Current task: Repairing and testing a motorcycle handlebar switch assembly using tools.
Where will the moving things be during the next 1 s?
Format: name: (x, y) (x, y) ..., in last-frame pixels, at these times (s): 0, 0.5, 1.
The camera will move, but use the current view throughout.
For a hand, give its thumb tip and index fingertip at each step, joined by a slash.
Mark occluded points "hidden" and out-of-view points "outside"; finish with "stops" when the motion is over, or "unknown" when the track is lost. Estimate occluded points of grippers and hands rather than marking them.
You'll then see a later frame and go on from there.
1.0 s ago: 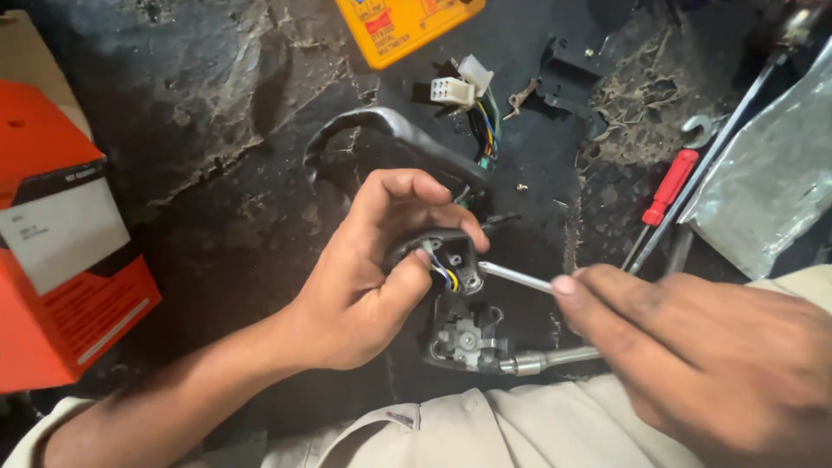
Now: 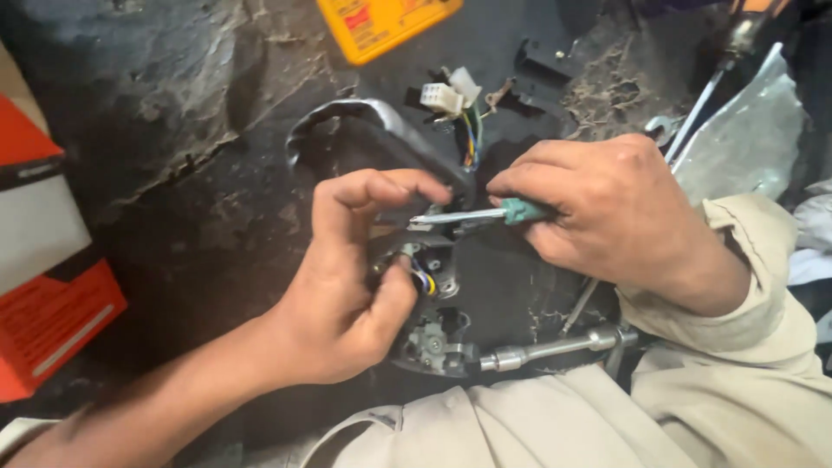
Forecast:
green-handled screwdriver: (501, 212) (505, 213) (541, 279)
right hand: (527, 222)/(506, 197) (543, 218)/(515, 174) (525, 289)/(509, 260)

